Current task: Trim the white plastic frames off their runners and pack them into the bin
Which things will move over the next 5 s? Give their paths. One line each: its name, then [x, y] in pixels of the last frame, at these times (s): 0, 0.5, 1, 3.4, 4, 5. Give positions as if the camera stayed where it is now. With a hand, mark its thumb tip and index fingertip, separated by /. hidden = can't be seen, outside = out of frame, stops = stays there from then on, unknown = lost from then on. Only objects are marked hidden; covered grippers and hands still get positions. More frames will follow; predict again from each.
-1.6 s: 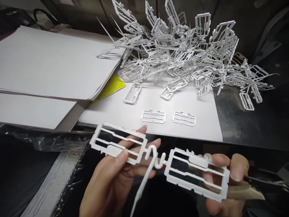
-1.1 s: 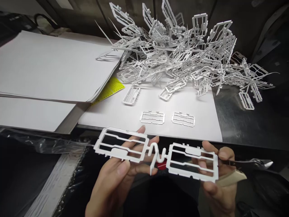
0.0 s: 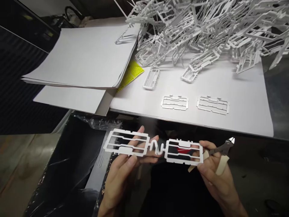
white plastic frame: [184, 152] [186, 153] [253, 154] [232, 169] [215, 167] [181, 152]
white plastic frame with runner: [127, 143] [131, 139] [205, 69] hidden [281, 102] [281, 178]
side cutters with cream handles: [220, 153] [224, 155] outside outside [271, 178] outside
left hand: [140, 149]/[139, 129] [143, 146]/[141, 125] [217, 79]/[218, 79] unknown
right hand: [200, 161]/[200, 143] [203, 164]/[203, 145] [250, 183]/[278, 172] [248, 171]/[238, 166] [233, 165]/[234, 165] outside

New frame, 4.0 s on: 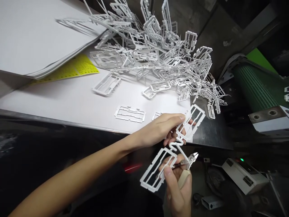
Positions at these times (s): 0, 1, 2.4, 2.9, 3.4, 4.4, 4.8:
white plastic frame: [158, 170] [129, 164] [146, 124] [155, 122] [155, 147] [150, 151] [152, 148]
white plastic frame with runner: [191, 122] [188, 164] [176, 95] [210, 101] [215, 133] [213, 135] [211, 133]
side cutters with cream handles: [186, 167] [211, 186] [222, 153] [194, 162] [187, 158] stops
left hand: [191, 116]/[195, 125] [181, 156]/[179, 161] [130, 128]/[138, 138] [135, 134]/[148, 124] [128, 158]/[148, 157] [122, 163]/[142, 164] [129, 158]/[145, 158]
right hand: [170, 165]/[171, 165] [205, 192]/[199, 179] [232, 150]/[214, 144] [194, 165]/[184, 161] [187, 160]/[177, 157] [186, 164]/[177, 154] [185, 158]/[178, 154]

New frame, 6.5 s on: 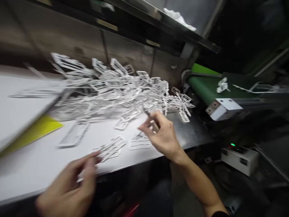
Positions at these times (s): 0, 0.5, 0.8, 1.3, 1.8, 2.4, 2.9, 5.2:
white plastic frame with runner: [141, 128] [146, 130] [146, 156] [145, 152] [142, 154] [142, 156] [142, 154] [104, 144]
side cutters with cream handles: [151, 121] [169, 140] [181, 131] [181, 128] [170, 152] [168, 153] [165, 150] [178, 128]
right hand: [140, 126]/[147, 125] [159, 139]/[162, 138] [165, 130]/[171, 132] [175, 132]/[173, 133] [165, 154]/[164, 154] [163, 154]/[162, 155] [160, 150]/[161, 158] [189, 144]/[186, 135]

